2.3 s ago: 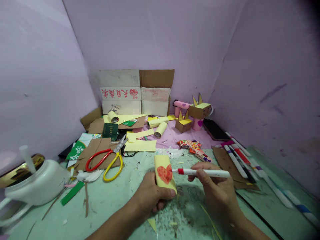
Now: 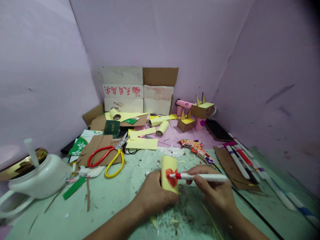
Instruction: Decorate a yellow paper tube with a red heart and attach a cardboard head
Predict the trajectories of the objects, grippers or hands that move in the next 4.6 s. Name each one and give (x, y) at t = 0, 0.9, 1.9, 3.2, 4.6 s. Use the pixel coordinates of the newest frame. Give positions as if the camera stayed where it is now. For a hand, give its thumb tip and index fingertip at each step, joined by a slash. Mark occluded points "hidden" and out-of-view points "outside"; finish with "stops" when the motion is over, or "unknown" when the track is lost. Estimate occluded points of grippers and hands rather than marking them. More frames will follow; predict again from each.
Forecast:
yellow paper tube with red heart: (170, 175) (170, 175) (167, 173) (165, 170) (168, 173)
left hand: (177, 200)/(175, 187) (177, 199)/(175, 188) (179, 192)/(177, 190) (177, 188)/(175, 189) (180, 195)/(177, 192)

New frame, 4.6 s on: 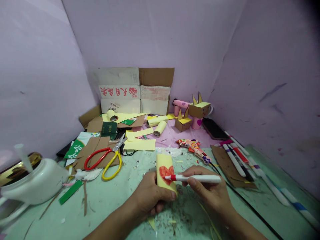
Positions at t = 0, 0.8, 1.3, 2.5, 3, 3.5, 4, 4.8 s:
yellow paper tube with red heart: (166, 173) (166, 174) (166, 175) (164, 173) (171, 183) (179, 177) (171, 175) (174, 175)
white marker with red tip: (194, 178) (198, 178) (199, 177) (203, 166) (189, 175) (197, 166) (215, 156) (214, 170)
left hand: (177, 196)/(174, 192) (177, 197)/(172, 191) (176, 197)/(175, 193) (176, 194)/(172, 187) (172, 207)/(183, 185) (192, 199)/(181, 182) (181, 184)/(178, 196) (185, 187)/(177, 194)
right hand: (186, 177)/(183, 179) (191, 175)/(187, 180) (194, 175)/(188, 178) (190, 163)/(188, 154) (186, 191)/(175, 162) (187, 189)/(180, 160) (220, 152)/(202, 149) (207, 164)/(201, 166)

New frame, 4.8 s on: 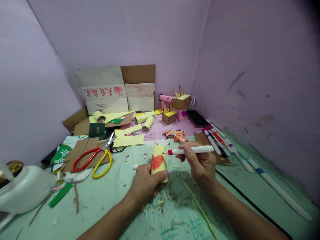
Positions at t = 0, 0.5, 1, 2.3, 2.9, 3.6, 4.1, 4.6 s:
yellow paper tube with red heart: (159, 163) (159, 162) (159, 162) (157, 161) (143, 152) (123, 146) (135, 147) (150, 151)
white marker with red tip: (189, 151) (187, 152) (188, 153) (186, 153) (181, 168) (191, 168) (174, 140) (181, 142)
left hand: (169, 170)/(162, 179) (169, 170)/(163, 178) (168, 169)/(164, 177) (167, 169)/(162, 177) (153, 155)/(149, 164) (128, 154)/(124, 158) (139, 153)/(133, 156) (142, 159)/(135, 155)
right hand: (183, 147)/(179, 150) (180, 150)/(177, 152) (183, 150)/(178, 153) (181, 150)/(176, 157) (177, 163)/(175, 169) (187, 165)/(183, 165) (166, 141)/(168, 133) (176, 140)/(173, 136)

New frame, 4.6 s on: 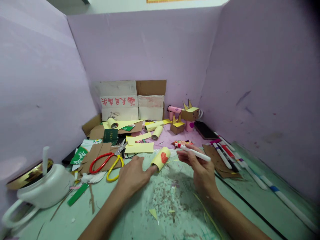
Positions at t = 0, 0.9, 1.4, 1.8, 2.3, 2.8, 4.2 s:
white marker with red tip: (193, 152) (186, 157) (190, 153) (182, 153) (191, 154) (185, 158) (183, 160)
small white marker cap: hidden (150, 165) (143, 161) (137, 158) stops
left hand: (153, 166)/(145, 162) (150, 165)/(148, 168) (141, 156)/(141, 160) (162, 163)/(157, 161) (161, 164)/(158, 167) stops
right hand: (188, 150)/(184, 146) (187, 154)/(179, 155) (188, 151)/(182, 148) (180, 151)/(176, 146) (193, 151)/(183, 149) (184, 155)/(178, 157) (182, 156)/(177, 159)

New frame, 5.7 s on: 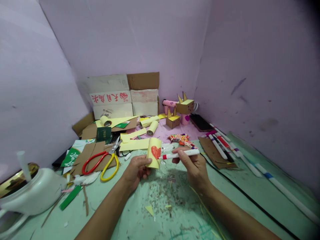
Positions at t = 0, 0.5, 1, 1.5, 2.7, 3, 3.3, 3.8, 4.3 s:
yellow paper tube with red heart: (154, 153) (153, 153) (154, 152) (153, 152) (159, 161) stops
white marker with red tip: (179, 154) (182, 152) (178, 156) (179, 156) (178, 152) (176, 153) (176, 153) (187, 146) (179, 155)
small white marker cap: (127, 157) (127, 157) (127, 157) (127, 157) (127, 157) (127, 157) (127, 157) (129, 155) (151, 161)
left hand: (153, 160)/(152, 163) (152, 161)/(153, 163) (152, 161)/(153, 162) (152, 161)/(153, 162) (163, 167)/(164, 167) (158, 166)/(157, 159) (150, 165)/(151, 158) (130, 159)/(132, 157) (155, 164)/(156, 161)
right hand: (178, 150)/(172, 155) (182, 148)/(175, 151) (177, 152)/(170, 155) (177, 152)/(171, 155) (166, 160)/(171, 147) (165, 161)/(170, 147) (165, 160)/(169, 149) (188, 141)/(179, 141) (179, 150)/(174, 153)

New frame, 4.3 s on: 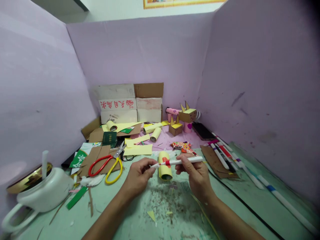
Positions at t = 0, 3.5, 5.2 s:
yellow paper tube with red heart: (165, 166) (163, 163) (179, 149)
left hand: (158, 169)/(159, 166) (151, 164)/(152, 175) (175, 122)/(173, 120)
right hand: (181, 156)/(177, 160) (159, 164)/(170, 151) (176, 155)/(184, 143)

